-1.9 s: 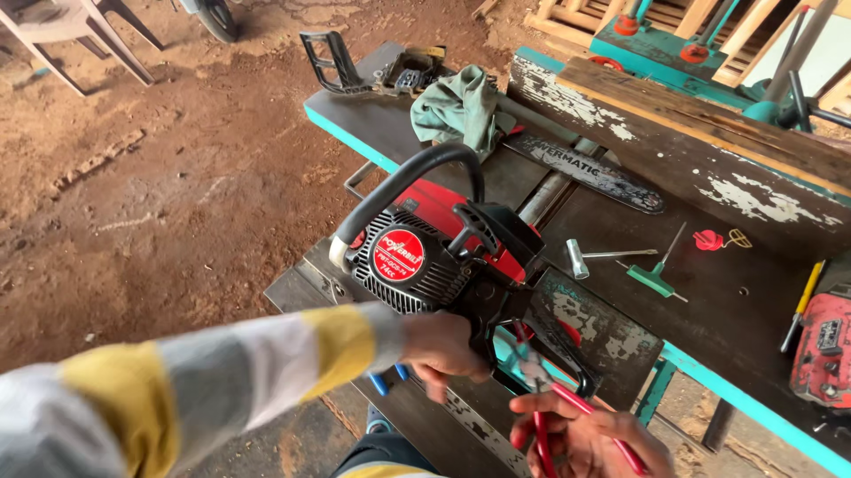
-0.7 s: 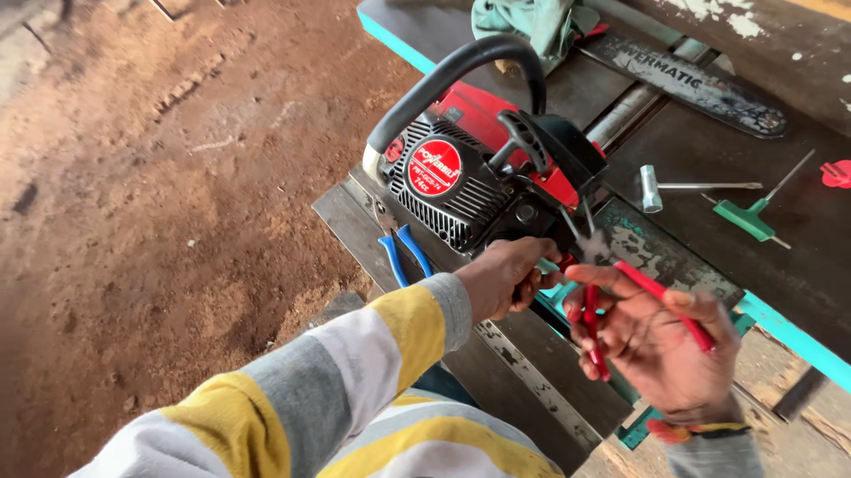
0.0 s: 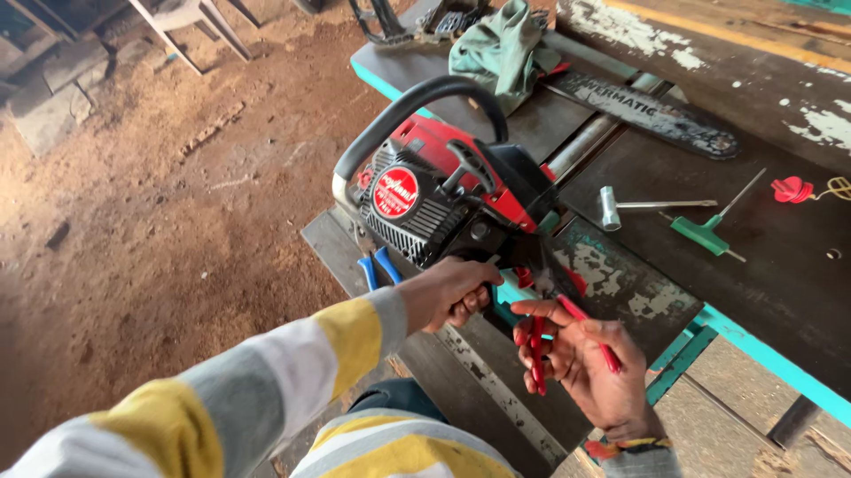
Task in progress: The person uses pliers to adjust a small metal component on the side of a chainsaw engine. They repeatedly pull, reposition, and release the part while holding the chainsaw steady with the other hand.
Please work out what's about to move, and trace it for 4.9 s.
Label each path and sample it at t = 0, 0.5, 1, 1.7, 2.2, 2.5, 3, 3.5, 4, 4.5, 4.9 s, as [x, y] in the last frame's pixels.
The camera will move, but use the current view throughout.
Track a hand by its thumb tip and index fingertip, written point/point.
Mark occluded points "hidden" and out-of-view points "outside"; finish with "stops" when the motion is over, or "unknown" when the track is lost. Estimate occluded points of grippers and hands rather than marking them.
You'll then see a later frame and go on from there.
red-handled long-nose pliers: [552, 308] [547, 306] [547, 307] [559, 331] [557, 333] [557, 324] [543, 321] [544, 319] [558, 321] [569, 344] [569, 345]
left hand: [498, 273]/[482, 289] [481, 302]/[467, 303] [489, 288]/[475, 281] [488, 311]/[467, 314] [484, 327]/[468, 340] [488, 324]/[471, 307] [470, 317]/[474, 328] [477, 309]/[452, 316] [470, 321]/[476, 308] [468, 330]/[479, 321] [471, 345]/[473, 324]
right hand: [595, 317]/[519, 309] [585, 322]/[512, 317] [586, 330]/[520, 322] [604, 340]/[541, 339] [600, 341]/[537, 341] [600, 334]/[534, 335] [594, 337]/[523, 338] [590, 339]/[519, 346] [597, 344]/[576, 375] [600, 357]/[597, 402] [604, 342]/[594, 400]

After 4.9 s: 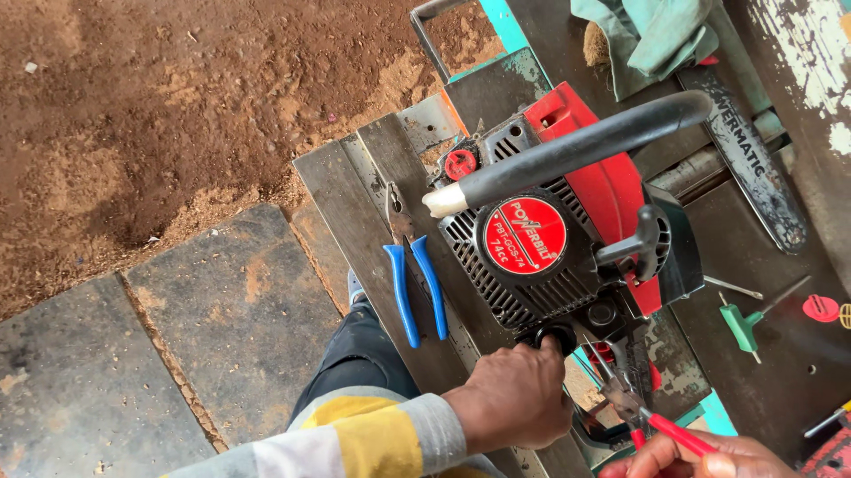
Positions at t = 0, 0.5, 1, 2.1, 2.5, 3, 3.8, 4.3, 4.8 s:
red-handled long-nose pliers: [637, 416] [641, 410] [635, 414] [656, 414] [644, 406] [672, 419] [640, 418] [629, 407] [623, 406]
left hand: [553, 404]/[536, 358] [582, 396]/[562, 372] [549, 404]/[537, 373] [565, 375]/[565, 343] [544, 349]/[535, 370] [554, 372]/[556, 386] [573, 389]/[567, 395] [560, 402]/[529, 338] [556, 395]/[534, 358]
right hand: [703, 452]/[644, 473] [707, 444]/[640, 471] [698, 438]/[641, 458] [723, 444]/[640, 448] [708, 433]/[628, 439] [752, 460]/[646, 451] [703, 438]/[620, 462] [687, 424]/[616, 454] [682, 429]/[606, 449]

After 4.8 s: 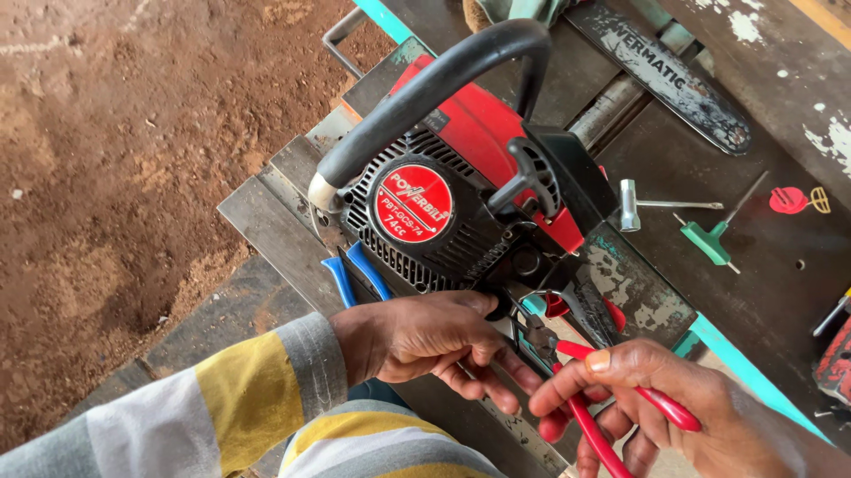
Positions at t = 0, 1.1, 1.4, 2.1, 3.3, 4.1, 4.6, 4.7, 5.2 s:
red-handled long-nose pliers: [556, 351] [581, 387] [566, 370] [558, 352] [542, 361] [553, 380] [547, 373] [539, 369] [546, 376]
left hand: [488, 356]/[489, 328] [493, 341]/[483, 288] [491, 345]/[487, 297] [487, 347]/[495, 315] [484, 354]/[483, 341] [487, 357]/[483, 333] [485, 360]/[478, 302] [486, 359]/[478, 291] [488, 363]/[467, 290]
right hand: [608, 359]/[554, 399] [654, 377]/[567, 432] [636, 353]/[547, 406] [635, 339]/[534, 369] [613, 365]/[544, 381] [606, 381]/[538, 406] [602, 376]/[528, 390] [594, 373]/[526, 386] [607, 382]/[539, 400]

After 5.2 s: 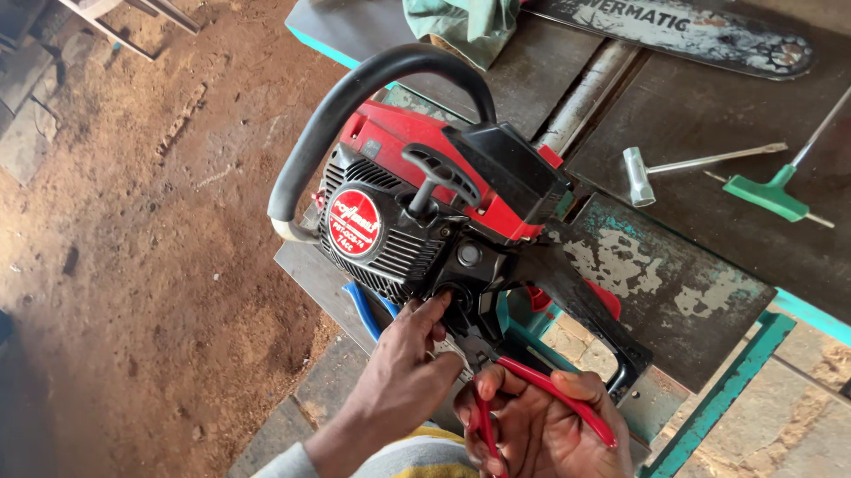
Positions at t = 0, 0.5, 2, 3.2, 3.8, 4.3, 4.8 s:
red-handled long-nose pliers: [488, 364] [489, 363] [494, 358] [498, 349] [512, 349] [521, 343] [513, 348]
left hand: [450, 360]/[440, 294] [456, 342]/[445, 289] [434, 333]/[452, 293] [489, 333]/[478, 346] [489, 341]/[471, 343] [477, 339]/[461, 346] [428, 325]/[427, 312]
right hand: [560, 365]/[484, 390] [562, 366]/[495, 397] [566, 364]/[507, 397] [550, 358]/[523, 388] [484, 424]/[539, 367] [506, 411]/[511, 369] [513, 435]/[495, 374]

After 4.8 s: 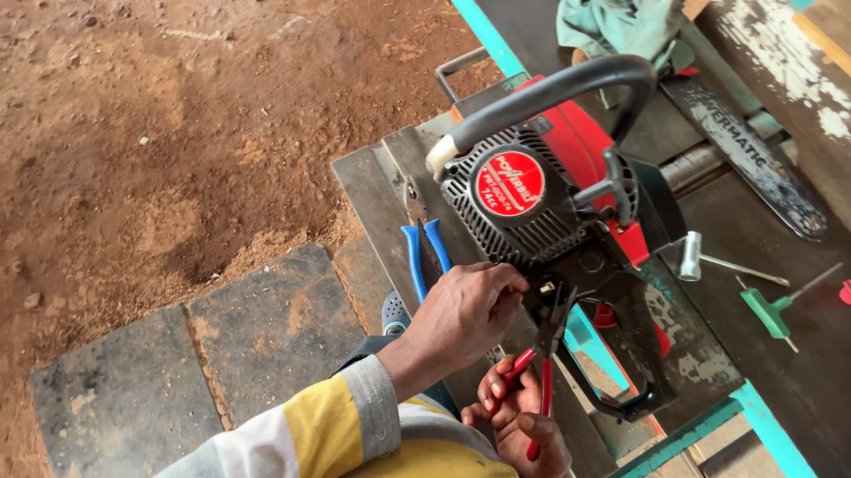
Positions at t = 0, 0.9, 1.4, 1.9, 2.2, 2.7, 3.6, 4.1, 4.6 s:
red-handled long-nose pliers: [544, 348] [535, 345] [552, 358] [550, 362] [550, 364] [558, 371] [544, 369] [553, 367] [555, 373]
left hand: [514, 298]/[517, 287] [528, 305]/[531, 291] [526, 299]/[529, 286] [527, 298]/[529, 286] [524, 298]/[524, 286] [526, 297]/[527, 286] [529, 299]/[543, 275] stops
right hand: [529, 418]/[504, 364] [512, 411]/[496, 357] [559, 420]/[514, 381] [551, 422]/[513, 381] [547, 420]/[521, 387] [543, 425]/[558, 388] [524, 418]/[556, 391] [530, 423]/[566, 382] [534, 426]/[545, 394]

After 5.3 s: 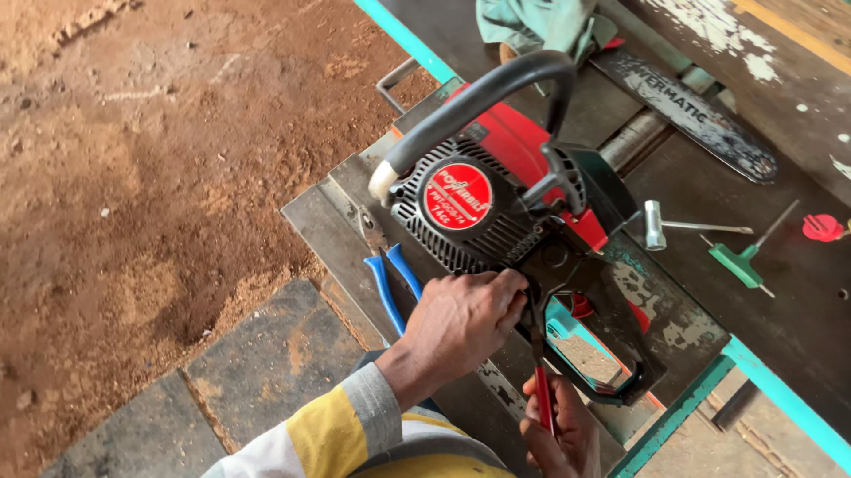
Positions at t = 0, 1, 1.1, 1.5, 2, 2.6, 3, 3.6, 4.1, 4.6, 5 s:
red-handled long-nose pliers: [539, 361] [523, 349] [524, 350] [521, 344] [518, 343] [513, 385] [487, 365] [436, 334] [418, 310] [417, 293] [414, 281]
left hand: [521, 300]/[514, 289] [519, 280]/[523, 273] [516, 278]/[523, 276] [513, 277]/[513, 266] [499, 278]/[518, 273] [484, 273]/[519, 269] [491, 273]/[511, 260] [483, 281]/[485, 266] [471, 269]/[478, 251] [458, 260]/[475, 260] [464, 248]/[479, 246]
right hand: [526, 422]/[530, 389] [518, 412]/[556, 358] [518, 410]/[556, 358] [517, 407]/[553, 354] [510, 412]/[548, 363] [527, 448]/[491, 402] [507, 422]/[465, 365] [438, 377]/[409, 320] [417, 343]/[394, 314] [424, 324]/[391, 308] [419, 315]/[387, 292]

